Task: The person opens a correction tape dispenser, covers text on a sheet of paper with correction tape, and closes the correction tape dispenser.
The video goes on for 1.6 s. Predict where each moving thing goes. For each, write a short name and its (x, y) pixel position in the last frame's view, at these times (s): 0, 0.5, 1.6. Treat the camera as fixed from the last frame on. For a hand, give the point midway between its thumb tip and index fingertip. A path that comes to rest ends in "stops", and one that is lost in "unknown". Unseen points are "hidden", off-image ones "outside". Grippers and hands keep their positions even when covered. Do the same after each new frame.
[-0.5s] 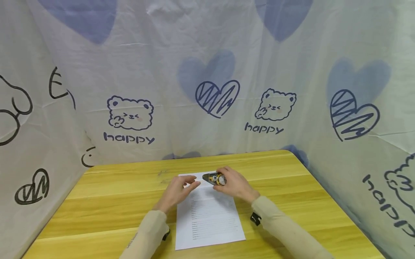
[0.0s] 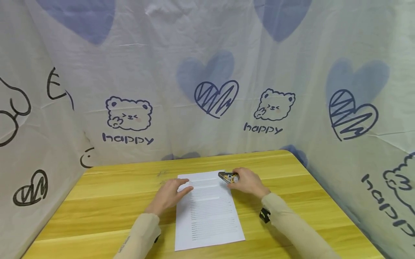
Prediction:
correction tape dispenser: (228, 177) (245, 177) (257, 179)
left hand: (192, 181) (186, 181) (178, 180)
right hand: (227, 178) (243, 178) (255, 179)

